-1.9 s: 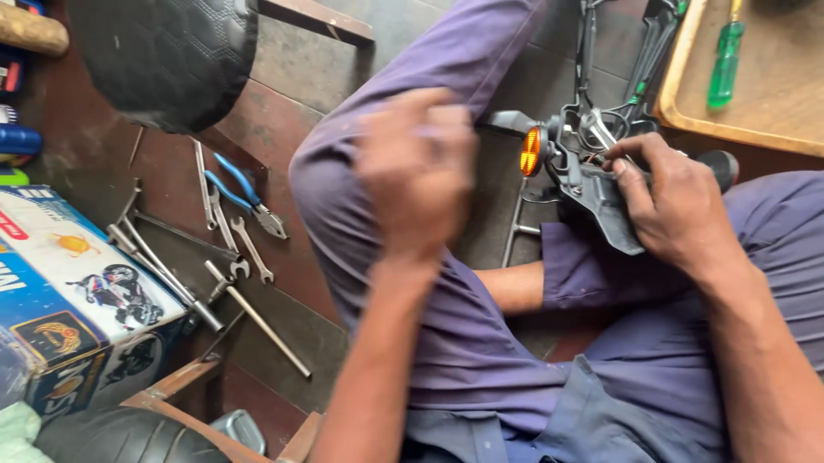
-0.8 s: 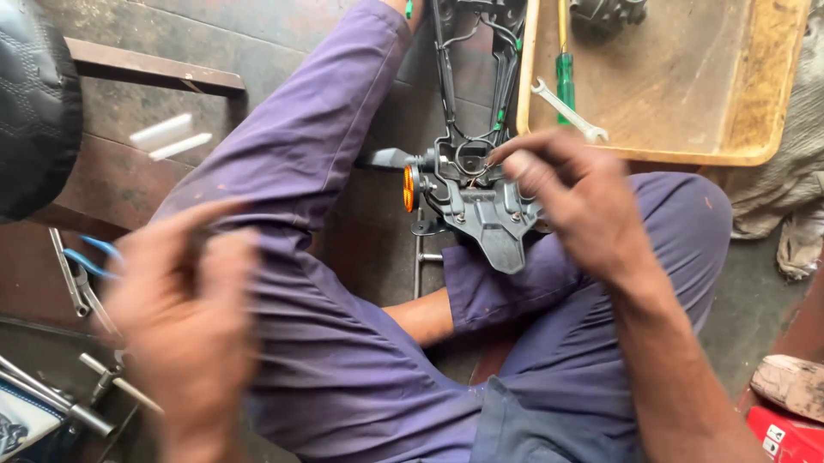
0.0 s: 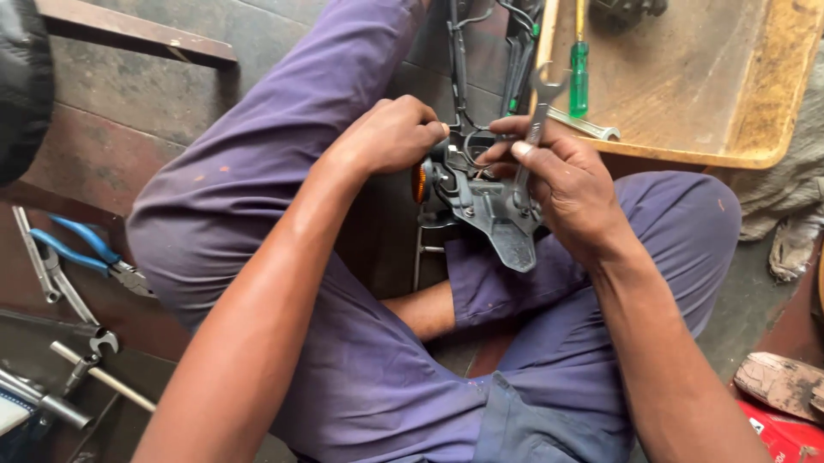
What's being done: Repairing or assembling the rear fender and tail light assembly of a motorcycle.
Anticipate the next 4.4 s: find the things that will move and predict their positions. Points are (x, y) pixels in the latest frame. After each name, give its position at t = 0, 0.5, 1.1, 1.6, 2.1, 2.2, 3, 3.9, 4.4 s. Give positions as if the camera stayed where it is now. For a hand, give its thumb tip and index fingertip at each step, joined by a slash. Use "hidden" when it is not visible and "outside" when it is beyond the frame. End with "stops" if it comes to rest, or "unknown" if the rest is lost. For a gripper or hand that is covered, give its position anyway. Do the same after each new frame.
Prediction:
large open-ended steel spanner: (533, 139) (484, 107) (469, 108) (473, 123) (474, 142) (474, 139) (478, 152) (526, 140) (469, 148)
left hand: (447, 129)/(432, 137) (458, 120)/(413, 151) (459, 123)/(413, 150) (460, 118)/(415, 144) (464, 121)/(417, 159) (463, 121)/(421, 156) (462, 120)/(413, 155) (457, 120)/(404, 154) (455, 121)/(418, 152)
right hand: (521, 143)/(495, 127) (495, 52)/(491, 86) (454, 89)/(459, 68) (477, 80)/(465, 129) (478, 109)/(467, 150) (476, 117)/(466, 154) (461, 142)/(473, 168) (543, 91)/(529, 144) (466, 124)/(470, 171)

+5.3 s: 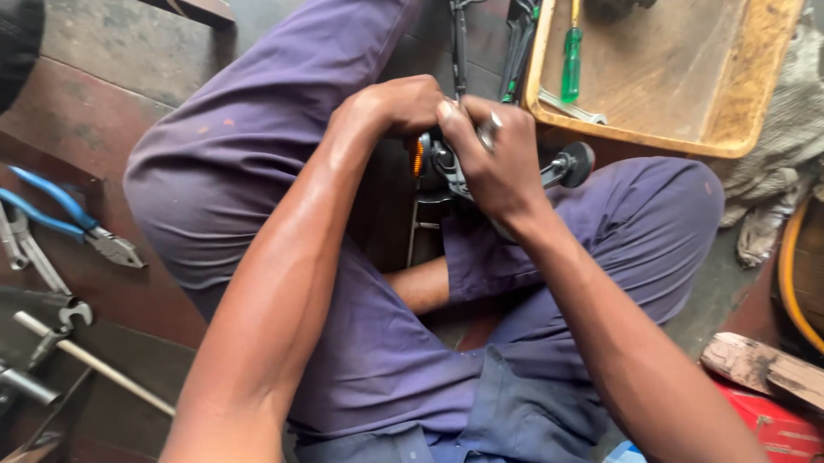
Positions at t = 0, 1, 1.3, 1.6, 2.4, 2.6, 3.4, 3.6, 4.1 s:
large open-ended steel spanner: (482, 129) (484, 70) (468, 77) (465, 72) (478, 52) (473, 52) (469, 68) (469, 71) (465, 114)
left hand: (436, 114)/(440, 118) (435, 92)/(415, 115) (443, 95)/(419, 120) (448, 94)/(429, 121) (456, 78)/(428, 97) (458, 76)/(431, 96) (458, 90)/(437, 102) (461, 87)/(437, 104) (466, 90)/(452, 100)
right hand: (446, 107)/(470, 138) (492, 5)/(495, 46) (463, 20)/(468, 46) (454, 10)/(452, 51) (518, 4)/(485, 51) (511, 8)/(483, 62) outside/(493, 49) (519, 0)/(501, 56) (448, 119)/(469, 140)

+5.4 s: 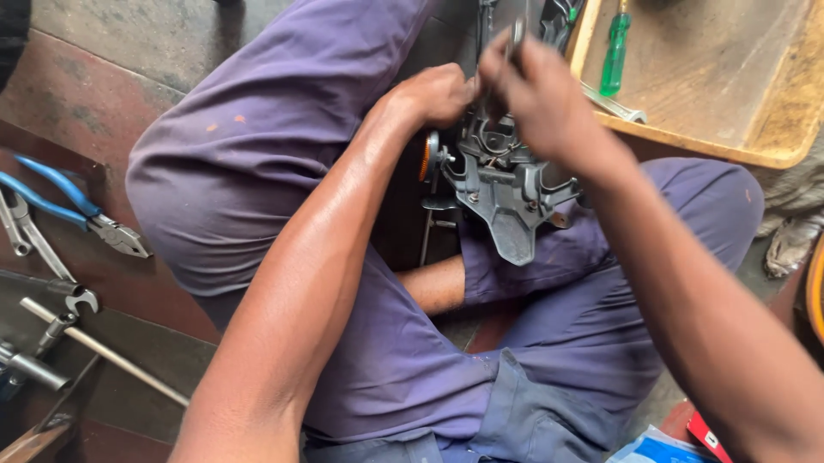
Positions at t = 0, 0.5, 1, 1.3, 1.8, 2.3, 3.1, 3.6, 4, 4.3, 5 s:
large open-ended steel spanner: (502, 73) (574, 99) (510, 68) (499, 172) (508, 70) (509, 79) (508, 103) (501, 161) (501, 158) (499, 145) (509, 149)
left hand: (482, 79)/(455, 103) (494, 70)/(452, 99) (493, 73)/(453, 105) (501, 68)/(454, 108) (496, 74)/(453, 106) (483, 78)/(456, 102) (494, 76)/(451, 109) stops
right hand: (487, 56)/(491, 73) (554, 105)/(539, 132) (512, 25)/(501, 66) (485, 197)/(485, 184) (515, 19)/(508, 50) (501, 45)/(495, 77) (489, 109)/(499, 99) (472, 152)/(480, 124) (473, 151)/(493, 157) (471, 146)/(488, 130) (480, 143)/(480, 118)

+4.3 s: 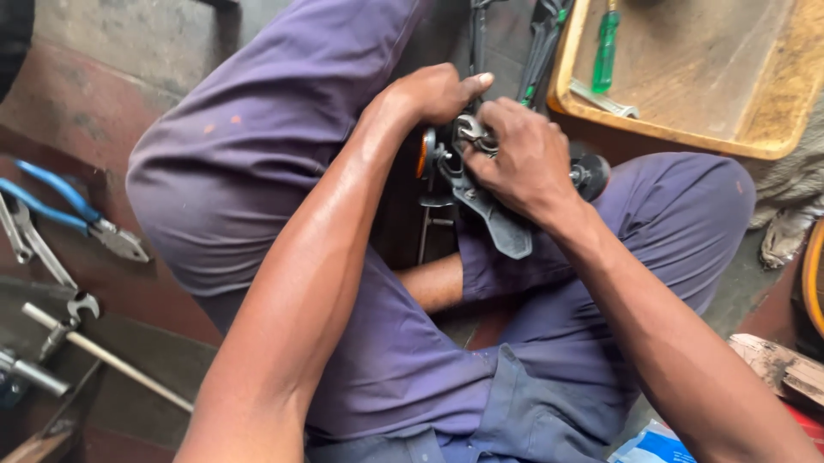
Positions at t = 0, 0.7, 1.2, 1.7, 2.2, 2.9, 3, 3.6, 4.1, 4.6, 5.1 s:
large open-ended steel spanner: (496, 145) (505, 148) (491, 144) (492, 146) (495, 139) (495, 142) (494, 138) (494, 161) (501, 160) (502, 158) (508, 157)
left hand: (490, 80)/(453, 104) (490, 77)/(444, 107) (486, 79)/(445, 114) (486, 78)/(445, 117) (486, 78)/(442, 114) (481, 79)/(439, 109) stops
right hand: (468, 146)/(484, 131) (477, 143)/(476, 119) (475, 146)/(476, 122) (478, 149)/(477, 122) (472, 138)/(480, 116) (467, 145)/(471, 119) (473, 142)/(477, 121) (490, 166)/(478, 141) (490, 154)/(477, 144) (483, 151)/(471, 128) (491, 147)/(487, 141)

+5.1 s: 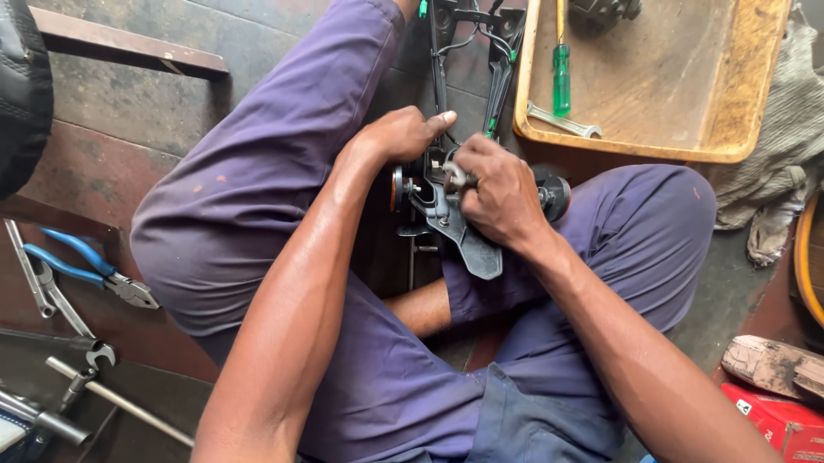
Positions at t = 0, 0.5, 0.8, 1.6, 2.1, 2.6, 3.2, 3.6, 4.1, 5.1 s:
large open-ended steel spanner: (478, 184) (471, 198) (468, 185) (475, 183) (476, 193) (472, 193) (466, 173) (467, 174) (730, 89) (555, 185)
left hand: (453, 114)/(415, 144) (453, 113)/(414, 142) (453, 111)/(414, 143) (452, 111)/(415, 141) (452, 114)/(411, 146) (452, 110)/(414, 139) (430, 149)/(421, 140) (425, 172)/(411, 140) (445, 156)/(440, 161) (458, 159)/(466, 132)
right hand: (461, 177)/(457, 171) (455, 188)/(449, 179) (444, 179)/(453, 174) (458, 181)/(443, 153) (456, 185)/(457, 183) (448, 187)/(451, 183) (439, 174)/(439, 152) (446, 178)/(443, 151) (686, 81)/(701, 68) (548, 172)/(584, 169)

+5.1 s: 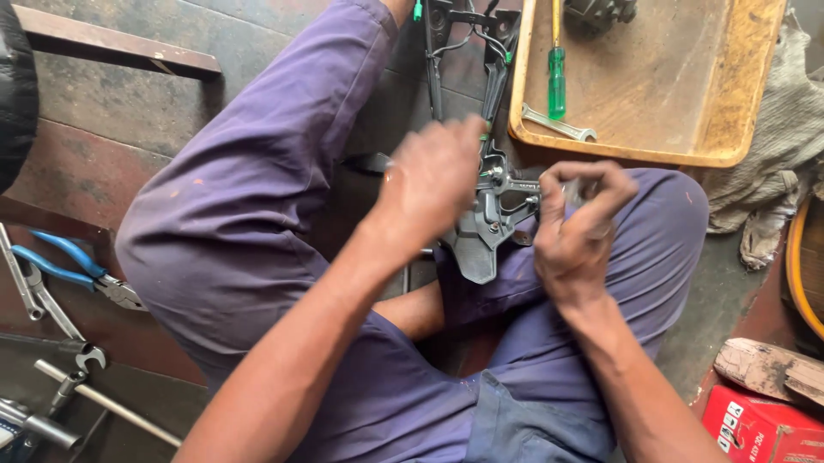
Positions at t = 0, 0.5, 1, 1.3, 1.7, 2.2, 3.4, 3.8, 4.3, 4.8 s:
large open-ended steel spanner: (554, 189) (533, 210) (528, 205) (546, 160) (518, 92) (532, 96) (538, 106) (534, 201) (553, 79) (532, 216)
left hand: (456, 162)/(464, 136) (485, 173)/(490, 135) (523, 221)/(483, 161) (516, 234)/(488, 161) (523, 242)/(487, 163) (522, 243)/(481, 164) (522, 244)/(482, 168) (519, 241)/(485, 169) (529, 236)/(482, 163) (478, 186)/(487, 166)
right hand: (546, 176)/(582, 173) (515, 210)/(533, 201) (519, 185)/(525, 183) (590, 103)/(560, 135) outside/(527, 25) (522, 82)/(532, 70) (550, 52)/(540, 68) (515, 188)/(524, 180) (563, 33)/(561, 45) (509, 211)/(515, 199)

